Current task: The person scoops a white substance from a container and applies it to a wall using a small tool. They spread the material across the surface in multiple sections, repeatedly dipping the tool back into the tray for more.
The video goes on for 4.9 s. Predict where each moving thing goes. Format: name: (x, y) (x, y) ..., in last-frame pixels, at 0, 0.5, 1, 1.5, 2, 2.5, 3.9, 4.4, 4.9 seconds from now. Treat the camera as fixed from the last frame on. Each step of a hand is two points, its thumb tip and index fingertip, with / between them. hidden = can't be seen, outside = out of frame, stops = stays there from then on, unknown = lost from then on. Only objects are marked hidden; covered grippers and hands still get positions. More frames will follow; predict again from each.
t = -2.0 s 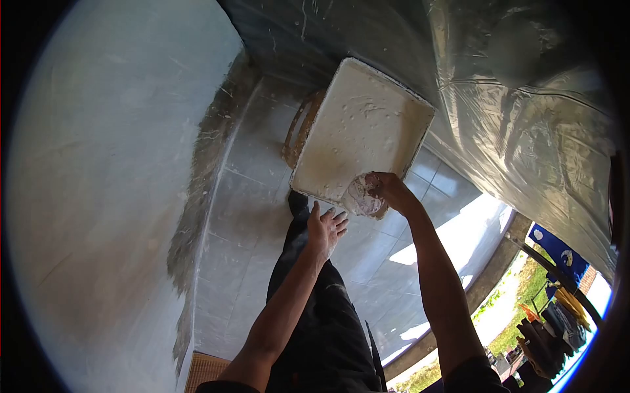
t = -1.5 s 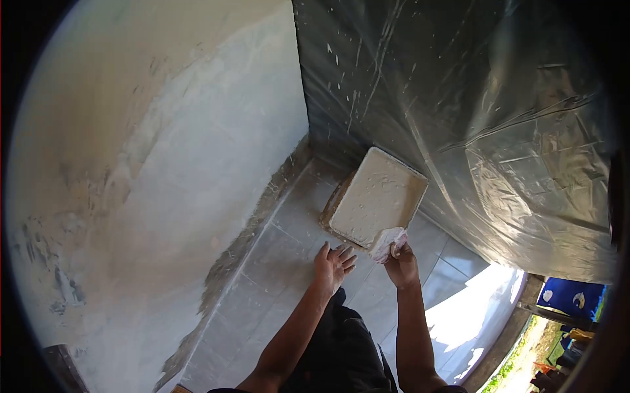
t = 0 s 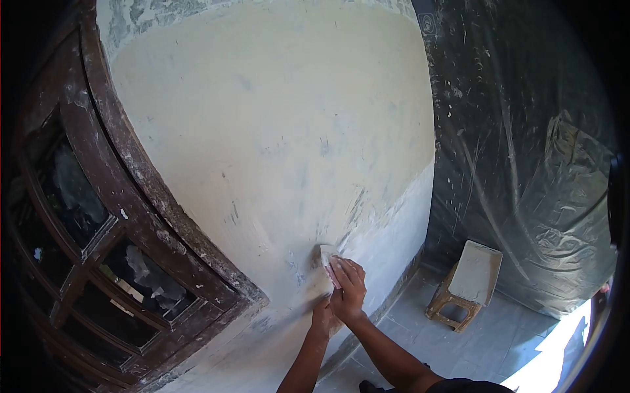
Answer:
plaster-covered pink hand scraper: (330, 263) (323, 271) (333, 259) (347, 239) (347, 215) (344, 215) (327, 287) (325, 289) (329, 242)
left hand: (327, 294)/(345, 290) (327, 291)/(341, 284) (325, 296)/(337, 293) (329, 297)/(343, 297) (329, 297)/(343, 298) (329, 299)/(340, 298) (330, 302)/(333, 295) (333, 297)/(340, 294) (328, 300)/(340, 299)
right hand: (340, 277)/(334, 258) (332, 283)/(326, 266) (333, 277)/(332, 258) (350, 253)/(349, 238) (352, 232)/(349, 213) (345, 242)/(344, 219) (333, 298)/(333, 284) (331, 303)/(326, 290) (331, 262)/(329, 240)

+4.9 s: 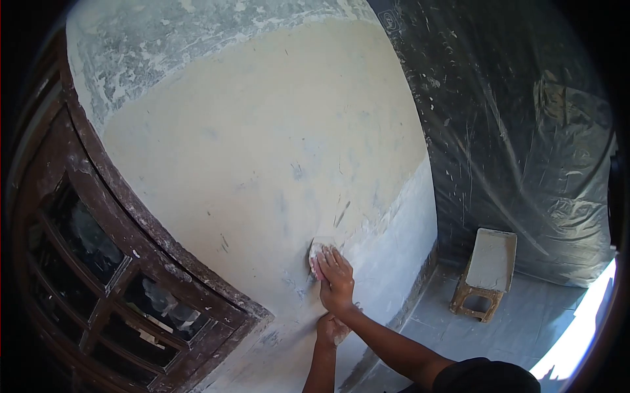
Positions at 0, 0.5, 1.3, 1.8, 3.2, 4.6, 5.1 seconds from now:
plaster-covered pink hand scraper: (320, 256) (352, 204) (318, 300) (341, 253) (334, 304) (516, 277) (493, 277)
left hand: (336, 310)/(349, 308) (325, 323)/(338, 321) (327, 324)/(337, 321) (327, 323)/(338, 321) (325, 347)/(335, 341) (487, 296)/(490, 299) (478, 289)/(484, 294)
right hand: (325, 275)/(319, 255) (356, 219)/(353, 202) (324, 309)/(319, 299) (346, 270)/(341, 253) (338, 312)/(334, 297) (521, 275)/(519, 272) (498, 276)/(495, 273)

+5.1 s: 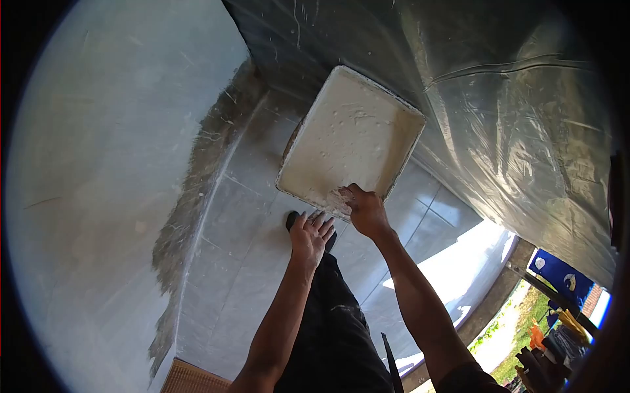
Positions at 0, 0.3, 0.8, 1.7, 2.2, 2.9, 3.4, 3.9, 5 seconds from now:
plaster-covered pink hand scraper: (341, 201) (332, 201) (327, 197) (301, 185) (330, 188) (112, 338) hidden hidden hidden
left hand: (303, 213)/(319, 212) (302, 209)/(322, 209) (297, 203)/(324, 209) (292, 206)/(325, 206) (278, 213)/(304, 214) (104, 314)/(133, 282) (60, 336)/(68, 321) unknown
right hand: (353, 205)/(347, 192) (349, 206)/(340, 191) (339, 200)/(335, 189) (317, 188)/(309, 175) (342, 192)/(335, 176) (138, 373)/(95, 299) unknown

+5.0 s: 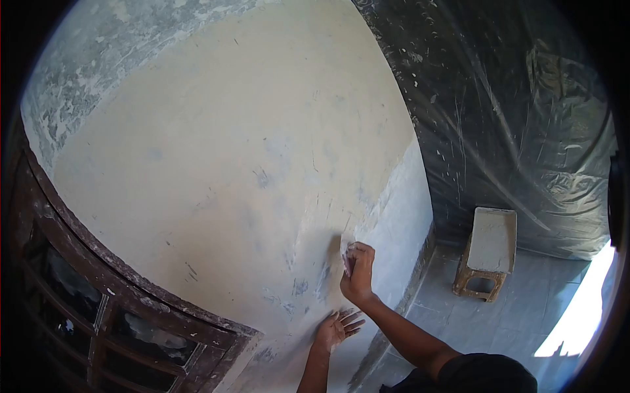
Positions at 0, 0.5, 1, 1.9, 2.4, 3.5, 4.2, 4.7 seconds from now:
plaster-covered pink hand scraper: (346, 253) (329, 286) (317, 313) (315, 306) (346, 240) (346, 248) (346, 243) (327, 202)
left hand: (339, 313)/(353, 311) (333, 320)/(348, 321) (328, 324)/(345, 325) (327, 316)/(343, 309) (331, 320)/(347, 315) stops
right hand: (349, 267)/(349, 254) (330, 294)/(331, 285) (318, 323)/(318, 318) (317, 314)/(317, 305) (349, 250)/(349, 237) (349, 261)/(347, 255) (351, 259)/(347, 255) (337, 224)/(333, 220)

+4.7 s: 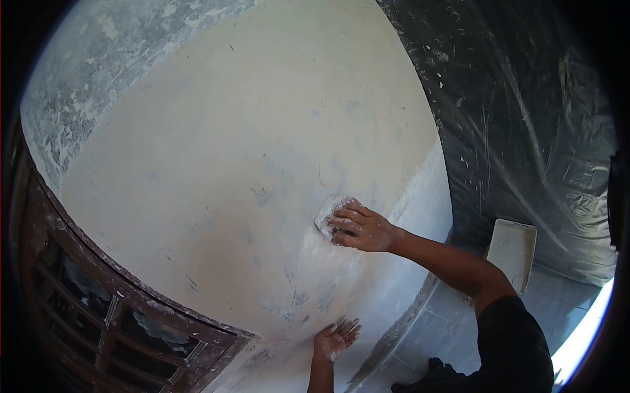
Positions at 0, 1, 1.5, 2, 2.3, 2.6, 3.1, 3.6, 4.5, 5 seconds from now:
plaster-covered pink hand scraper: (333, 217) (378, 275) (348, 285) (341, 294) (341, 277) (343, 298) (321, 330) (409, 324) (527, 279) (510, 277)
left hand: (335, 326)/(349, 321) (337, 326)/(352, 322) (334, 331)/(347, 328) (328, 339)/(343, 336) (323, 345)/(338, 342) (321, 349)/(336, 345) (313, 360)/(328, 357) (368, 339)/(381, 336) (481, 297)/(488, 299) (487, 291)/(494, 297)
right hand: (342, 241)/(338, 237) (377, 285)/(378, 280) (349, 298)/(349, 292) (348, 308)/(342, 300) (342, 291)/(342, 281) (348, 310)/(343, 303) (321, 336)/(320, 333) (412, 331)/(415, 311) (532, 274)/(531, 273) (514, 275)/(512, 272)

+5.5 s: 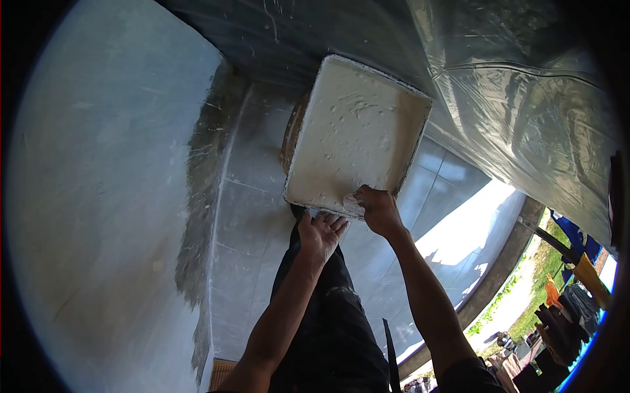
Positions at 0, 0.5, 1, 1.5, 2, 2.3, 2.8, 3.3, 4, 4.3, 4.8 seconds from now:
plaster-covered pink hand scraper: (354, 204) (336, 200) (338, 202) (345, 192) (323, 196) (322, 203) (342, 203) (364, 213) outside hidden hidden
left hand: (304, 210)/(334, 208) (305, 208)/(334, 209) (304, 207)/(334, 207) (305, 206)/(331, 209) (304, 206)/(332, 207) (305, 206)/(332, 205) (304, 207)/(332, 207) (300, 220)/(326, 222) (193, 386)/(203, 363) outside (125, 391)/(128, 380)
right hand: (369, 205)/(360, 195) (352, 201)/(341, 189) (350, 202)/(342, 192) (353, 187)/(351, 178) (337, 197)/(327, 186) (332, 209)/(325, 193) (349, 193)/(344, 187) (381, 218)/(374, 193) outside unknown

